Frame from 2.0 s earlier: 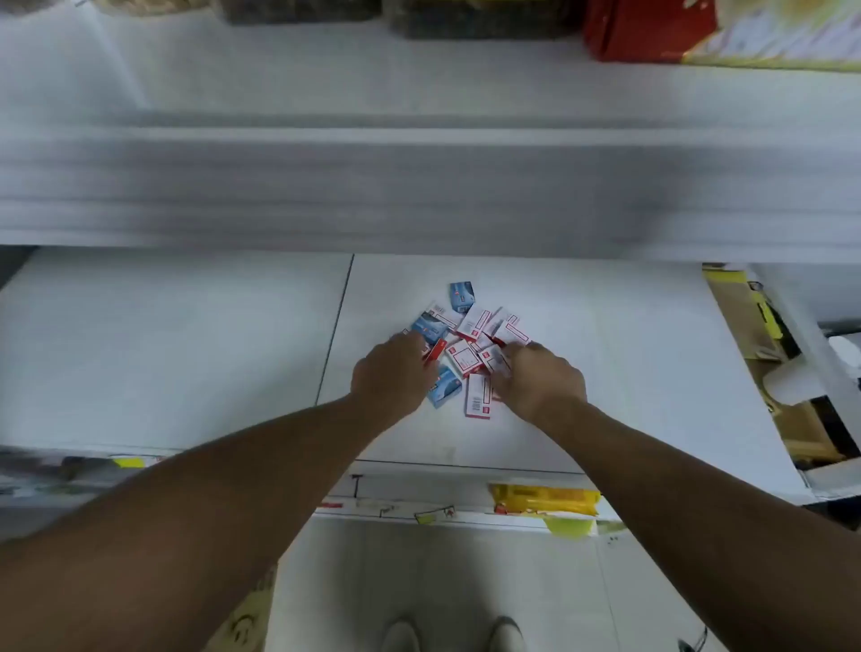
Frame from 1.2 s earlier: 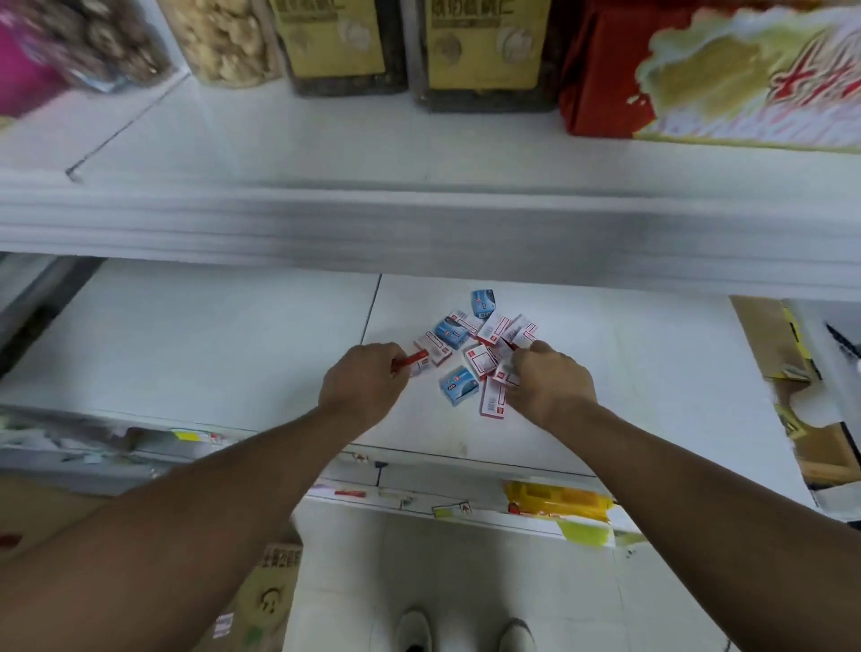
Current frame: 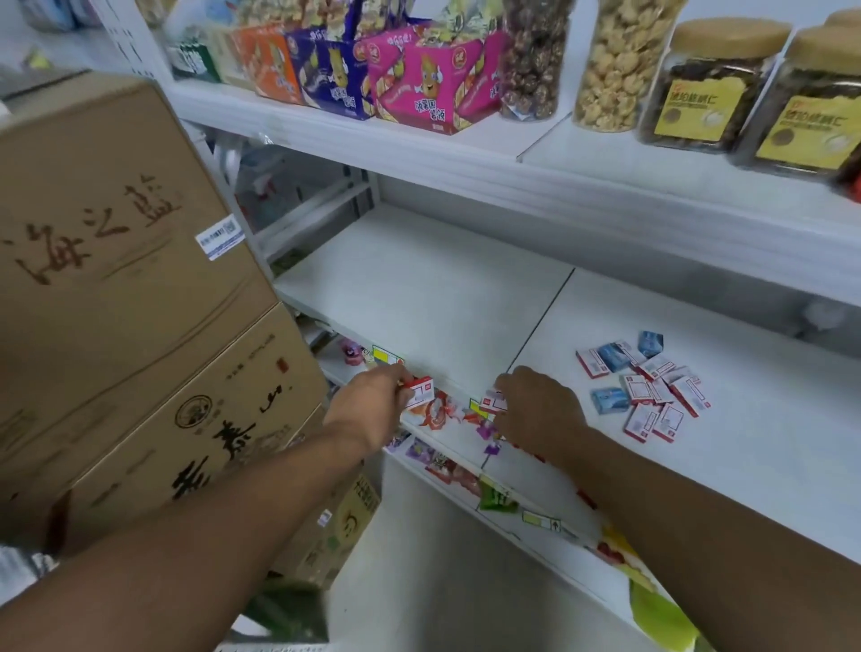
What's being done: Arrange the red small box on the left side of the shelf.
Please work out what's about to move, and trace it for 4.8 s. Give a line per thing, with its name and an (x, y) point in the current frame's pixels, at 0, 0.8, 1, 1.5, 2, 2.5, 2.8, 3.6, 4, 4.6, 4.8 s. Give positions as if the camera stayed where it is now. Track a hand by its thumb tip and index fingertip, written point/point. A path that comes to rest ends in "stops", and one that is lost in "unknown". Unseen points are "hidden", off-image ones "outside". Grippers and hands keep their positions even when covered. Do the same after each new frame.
small red and white box: (418, 393) (383, 408) (407, 388) (455, 350) (488, 330) (487, 335) (486, 334) (486, 334) (487, 335) (497, 321) (501, 320)
small red and white box: (495, 401) (465, 413) (474, 402) (494, 375) (497, 375) (486, 364) (473, 358) (476, 353) (482, 350) (491, 333) (495, 332)
left hand: (406, 387)/(412, 383) (379, 403)/(382, 399) (400, 384)/(406, 378) (449, 346)/(451, 347) (488, 329)/(490, 331) (484, 320)/(491, 315) (453, 324)/(461, 324) (457, 338)/(464, 339) (468, 326)/(470, 324) (481, 306)/(480, 301) (484, 305)/(485, 301)
right hand: (495, 410)/(499, 388) (462, 426)/(469, 408) (469, 415)/(475, 397) (488, 381)/(494, 368) (493, 381)/(502, 370) (488, 374)/(495, 360) (480, 370)/(483, 348) (496, 347)/(502, 337) (499, 340)/(514, 336) (509, 317)/(524, 315) (512, 316)/(526, 315)

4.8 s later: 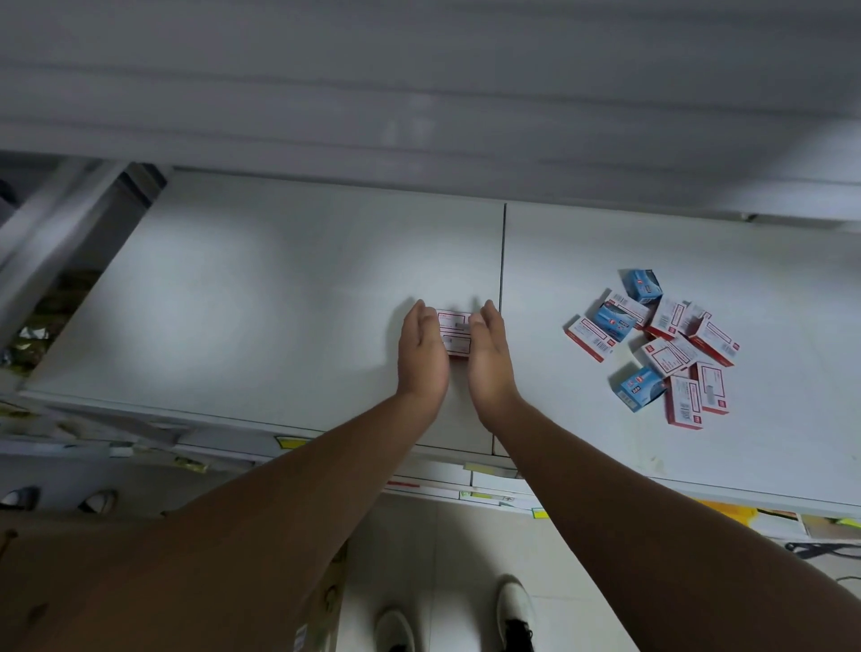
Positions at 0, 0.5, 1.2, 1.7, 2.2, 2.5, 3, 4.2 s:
left hand: (428, 313)/(421, 301) (415, 325)/(402, 309) (476, 367)/(450, 339) (595, 403)/(557, 374) (689, 506)/(644, 455) (803, 574)/(750, 481) outside/(848, 543) (783, 461)/(734, 426)
right hand: (478, 320)/(489, 304) (486, 326)/(480, 314) (527, 366)/(526, 347) (644, 412)/(635, 386) (769, 517)/(758, 458) outside outside outside

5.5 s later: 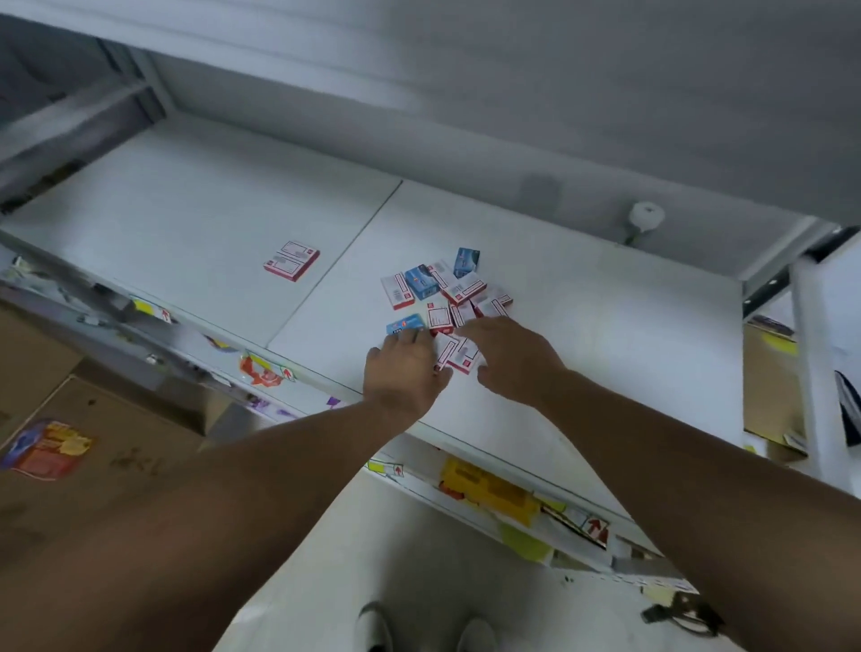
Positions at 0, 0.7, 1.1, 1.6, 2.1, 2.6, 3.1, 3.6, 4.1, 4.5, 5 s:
small red and white box: (444, 351) (377, 369) (267, 393) (36, 497) outside outside outside (71, 307) (162, 291) (201, 277) (251, 276)
small red and white box: (464, 355) (455, 362) (358, 360) (214, 442) (20, 610) (61, 493) (141, 377) (169, 334) (223, 333) (243, 326) (252, 326)
left hand: (449, 363)/(427, 340) (384, 382)/(362, 365) (270, 419)/(255, 387) (76, 514)/(55, 458) outside outside (26, 410)/(32, 373) (102, 330)/(116, 296) (176, 319)/(200, 285) (207, 298)/(229, 265) (263, 295)/(274, 274)
right hand: (475, 370)/(458, 330) (463, 371)/(456, 349) (373, 367)/(353, 338) (225, 466)/(203, 421) (26, 631)/(22, 596) (61, 508)/(59, 472) (139, 391)/(140, 363) (171, 354)/(177, 328) (220, 346)/(233, 325) (241, 340)/(250, 314) (250, 337)/(266, 314)

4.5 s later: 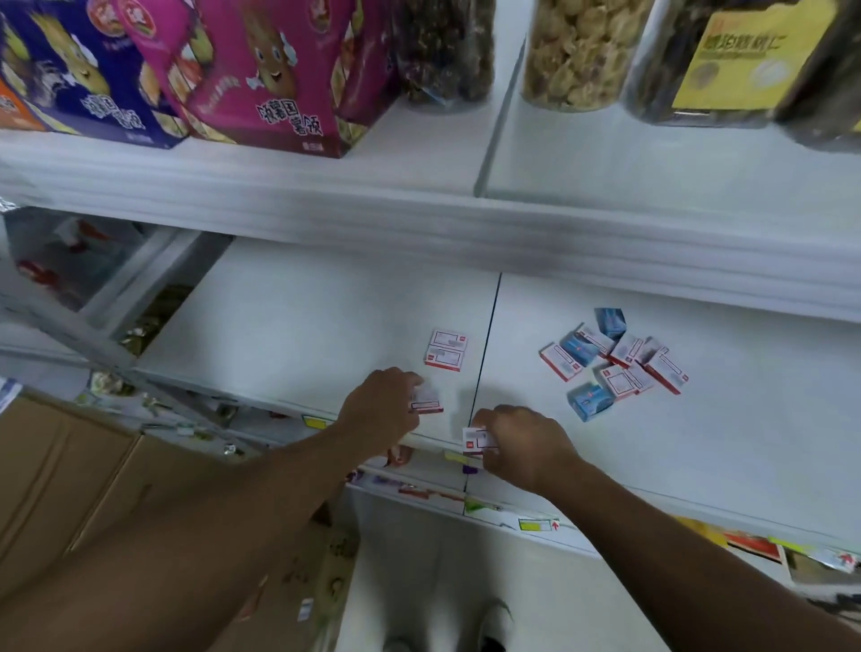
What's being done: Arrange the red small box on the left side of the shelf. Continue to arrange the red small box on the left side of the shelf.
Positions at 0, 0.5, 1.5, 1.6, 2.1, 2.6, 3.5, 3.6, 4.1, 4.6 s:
small red and white box: (449, 341) (449, 341) (449, 341) (449, 341) (449, 341) (451, 329) (452, 316) stops
small red and white box: (444, 358) (444, 358) (444, 358) (444, 358) (444, 358) (447, 345) (449, 332) stops
small red and white box: (425, 399) (442, 381) (431, 378) (431, 378) (435, 380) (441, 361) (446, 348) stops
small red and white box: (479, 440) (468, 432) (428, 406) (428, 406) (435, 401) (439, 380) (442, 366) stops
left hand: (415, 413)/(419, 375) (439, 394)/(442, 370) (397, 408)/(401, 393) (402, 398)/(406, 385) (410, 372)/(422, 368) (417, 346)/(434, 342) (423, 356)/(418, 343) (422, 366)/(416, 345) (426, 374)/(410, 343) (435, 427)/(419, 393)
right hand: (482, 454)/(474, 424) (468, 444)/(469, 417) (448, 409)/(451, 395) (453, 403)/(453, 380) (451, 378)/(465, 364) (455, 357)/(456, 342) (438, 373)/(452, 354) (442, 385)/(452, 363) (465, 379)/(471, 347) (486, 432)/(489, 392)

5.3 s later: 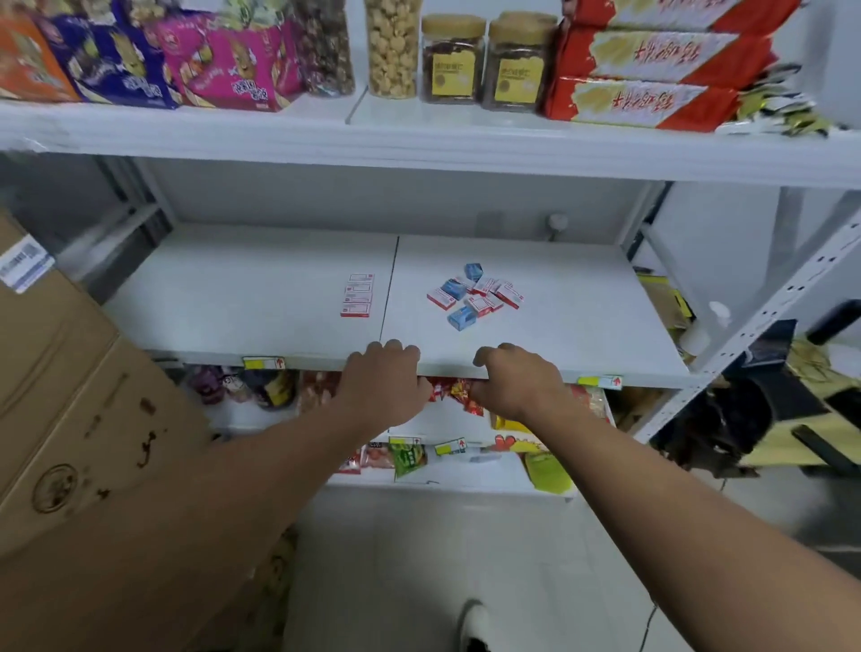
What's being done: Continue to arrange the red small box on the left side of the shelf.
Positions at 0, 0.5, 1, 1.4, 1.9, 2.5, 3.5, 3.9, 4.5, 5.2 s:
small red and white box: (486, 286) (486, 286) (486, 286) (486, 286) (486, 286) (486, 286) (487, 284) (480, 286) (470, 291) (424, 364)
small red and white box: (509, 294) (509, 294) (509, 294) (509, 294) (509, 294) (509, 294) (505, 291) (532, 298) (534, 288) (485, 332)
left hand: (421, 374)/(409, 362) (499, 386)/(479, 368) (548, 386)/(521, 363) (536, 378)/(516, 358) (512, 345)/(497, 327) (516, 330)/(500, 317) (491, 281)/(482, 274) (485, 287)/(478, 275) (481, 292)/(473, 275) (444, 368)/(424, 344)
right hand: (470, 384)/(477, 362) (562, 383)/(560, 359) (617, 396)/(606, 369) (595, 384)/(587, 360) (563, 354)/(559, 340) (552, 330)/(543, 322) (511, 301)/(516, 298) (538, 303)/(542, 302) (542, 293)/(536, 278) (494, 342)/(482, 323)

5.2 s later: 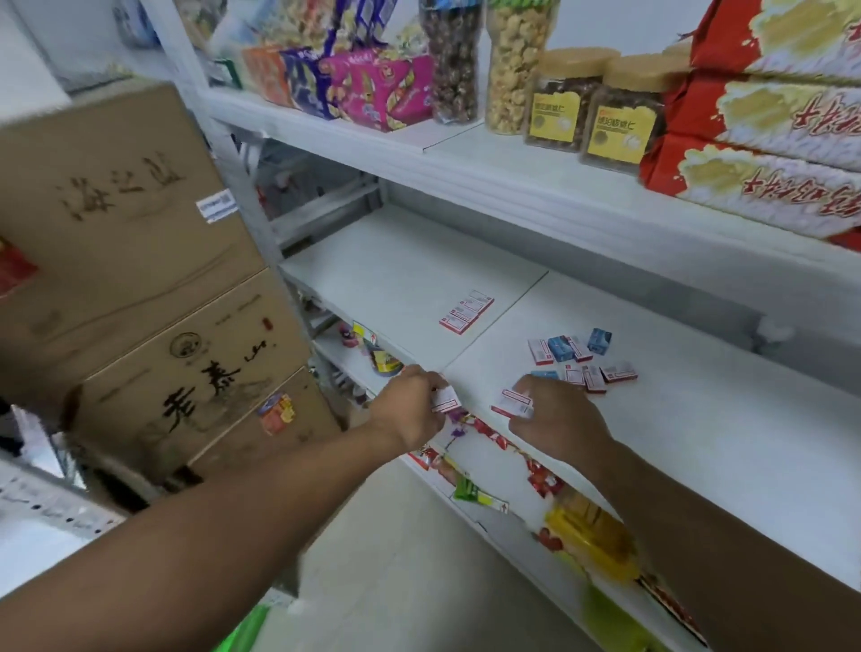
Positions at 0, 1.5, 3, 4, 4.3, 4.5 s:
small red and white box: (445, 399) (259, 431) (383, 333) (446, 330) stops
small red and white box: (513, 403) (325, 421) (425, 359) (457, 366) (455, 362) (445, 354)
left hand: (443, 413)/(444, 381) (248, 449)/(253, 411) (372, 338)/(386, 319) (440, 332)/(450, 318) (442, 338)/(451, 326) (428, 327)/(434, 321)
right hand: (510, 419)/(515, 393) (333, 434)/(326, 418) (423, 368)/(425, 355) (450, 371)/(458, 360) (450, 366)/(458, 354) (439, 357)/(448, 344)

